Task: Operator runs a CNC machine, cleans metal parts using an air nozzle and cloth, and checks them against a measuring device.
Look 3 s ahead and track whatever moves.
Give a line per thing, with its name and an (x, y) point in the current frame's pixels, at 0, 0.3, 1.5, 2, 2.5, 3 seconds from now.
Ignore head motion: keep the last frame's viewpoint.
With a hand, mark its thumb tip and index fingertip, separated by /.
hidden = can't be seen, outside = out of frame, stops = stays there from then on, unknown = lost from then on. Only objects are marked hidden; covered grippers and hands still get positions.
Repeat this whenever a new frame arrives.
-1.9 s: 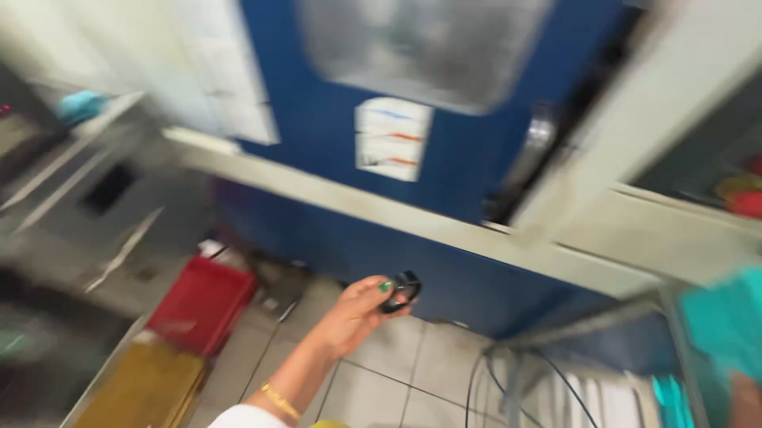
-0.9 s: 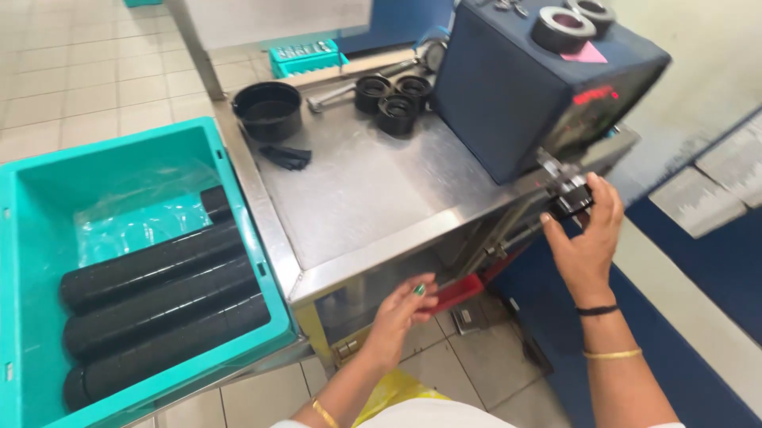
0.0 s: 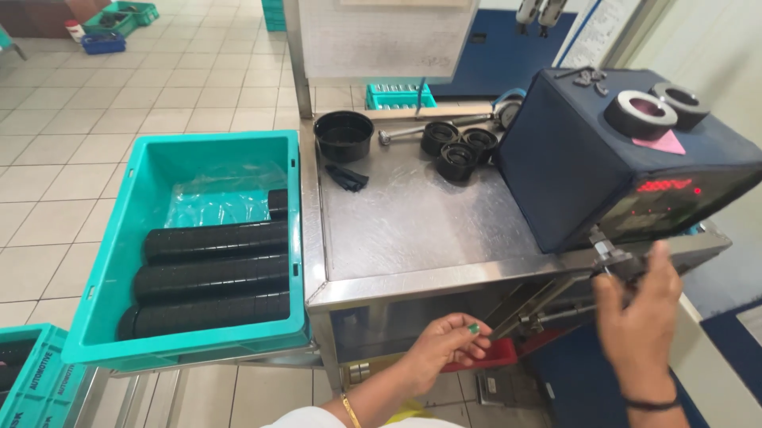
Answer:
left hand: (473, 328)/(484, 333) (485, 324)/(495, 330) (624, 309)/(614, 259) (617, 302)/(605, 249) (608, 296)/(596, 260) (601, 294)/(595, 263)
right hand: (592, 281)/(647, 248) (609, 274)/(664, 245) (599, 298)/(652, 265) (595, 291)/(643, 257) (649, 279)/(584, 297) (619, 316)/(675, 287)

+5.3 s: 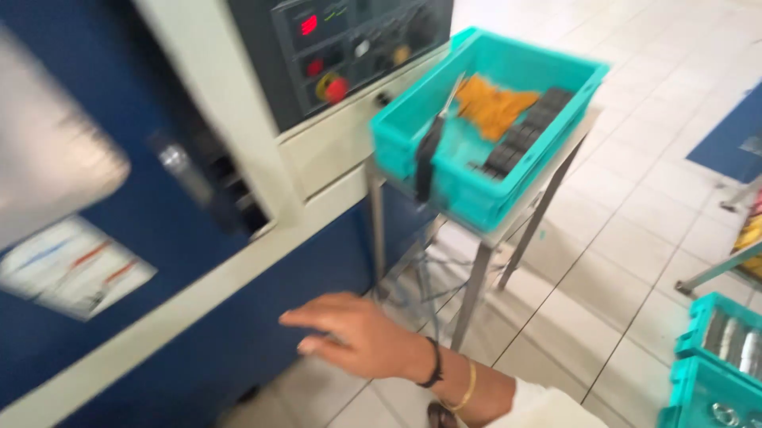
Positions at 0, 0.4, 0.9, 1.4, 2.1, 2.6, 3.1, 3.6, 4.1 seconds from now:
black metal ring: hidden hidden (499, 171) (440, 133) (262, 232) (137, 253) (43, 238) (4, 199) outside
black air gun with metal nozzle: (429, 149) (450, 116) (390, 97) (202, 137) outside outside outside outside outside
blue sliding machine door with window: (83, 190) (83, 190) (83, 190) (120, 184) (8, 195) outside outside stops
left hand: (197, 419)/(198, 400) (410, 208)/(396, 198) (373, 224)/(350, 200) (255, 229)/(234, 206) (190, 265)/(180, 245) (8, 358)/outside outside outside (3, 245)/outside
right hand: (306, 343)/(290, 315) (481, 153)/(478, 143) (488, 177)/(486, 166) (459, 138)/(452, 129) (272, 227)/(268, 232) (151, 249)/(142, 249) (57, 231)/(48, 236) (9, 194)/outside outside

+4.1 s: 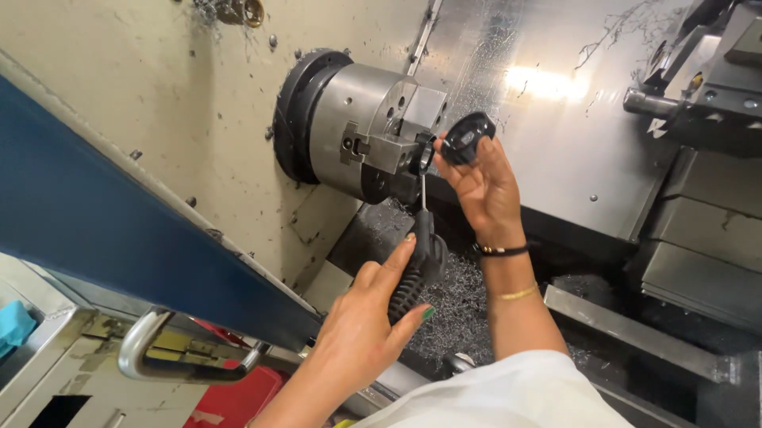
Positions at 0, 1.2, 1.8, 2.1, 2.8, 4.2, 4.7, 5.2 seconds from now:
black metal ring: (468, 138) (438, 115) (442, 112) (462, 107) (426, 155) stops
black air gun with metal nozzle: (417, 262) (423, 271) (422, 273) (427, 255) (419, 268) hidden hidden (351, 399)
blue sliding machine door with window: (95, 214) (95, 214) (95, 214) (95, 214) (95, 214) hidden hidden (273, 142)
left hand: (424, 311)/(405, 235) (425, 326)/(406, 252) (427, 330)/(405, 253) (429, 312)/(409, 234) (424, 323)/(402, 249) unknown
right hand: (485, 142)/(468, 128) (462, 121)/(439, 107) (467, 116)/(444, 105) (484, 115)/(460, 100) (412, 181)/(431, 130) (427, 167)/(431, 159) (429, 163)/(434, 158) (424, 205)/(437, 183)

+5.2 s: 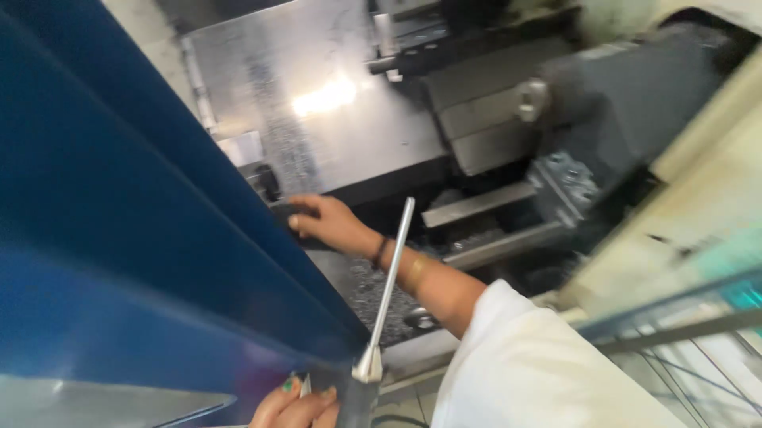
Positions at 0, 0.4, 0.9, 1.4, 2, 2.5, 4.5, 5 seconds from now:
black air gun with metal nozzle: (357, 398) outside outside outside outside outside hidden hidden
blue sliding machine door with window: (119, 267) (283, 204) (359, 173) (297, 209) stops
left hand: (350, 408)/(336, 401) (581, 401)/(559, 368) (734, 336)/(726, 304) outside/(575, 395) outside outside unknown
right hand: (296, 220)/(294, 200) outside outside outside outside outside unknown

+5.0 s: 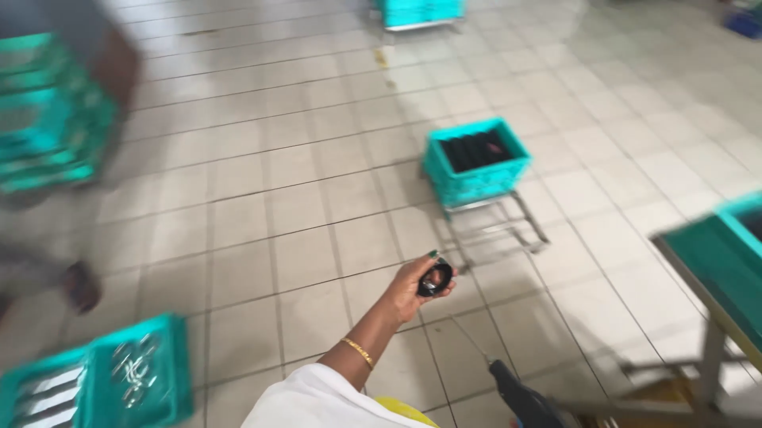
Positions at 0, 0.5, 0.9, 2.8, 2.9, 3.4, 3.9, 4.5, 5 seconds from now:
black metal ring: (435, 278) (544, 342) outside outside outside hidden hidden hidden hidden
left hand: (429, 254)/(441, 271) (553, 318)/(548, 337) outside outside outside outside outside outside outside

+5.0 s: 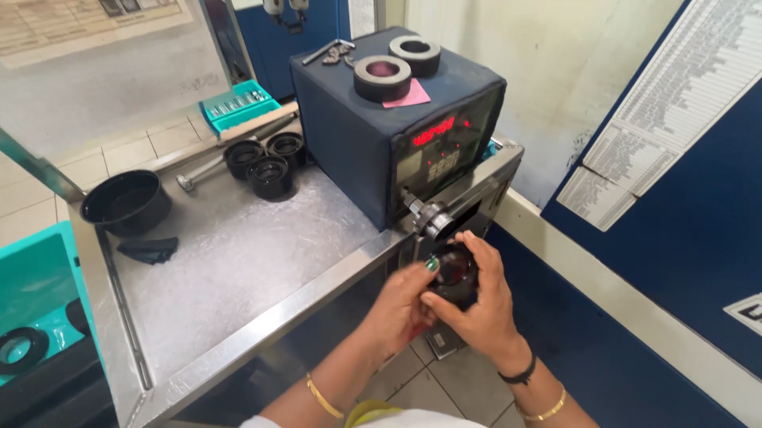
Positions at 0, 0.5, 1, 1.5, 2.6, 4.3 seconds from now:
black metal ring: (452, 271) (438, 231) (449, 218) (442, 220) (184, 312) hidden
left hand: (429, 264)/(445, 274) (449, 245)/(421, 213) (447, 248)/(422, 219) (433, 250)/(417, 219) (220, 348)/(193, 322) (406, 285)/(418, 280)
right hand: (428, 290)/(467, 234) (432, 245)/(448, 202) (477, 195)/(450, 241) (464, 251)/(477, 222) (329, 347)/(332, 265) outside

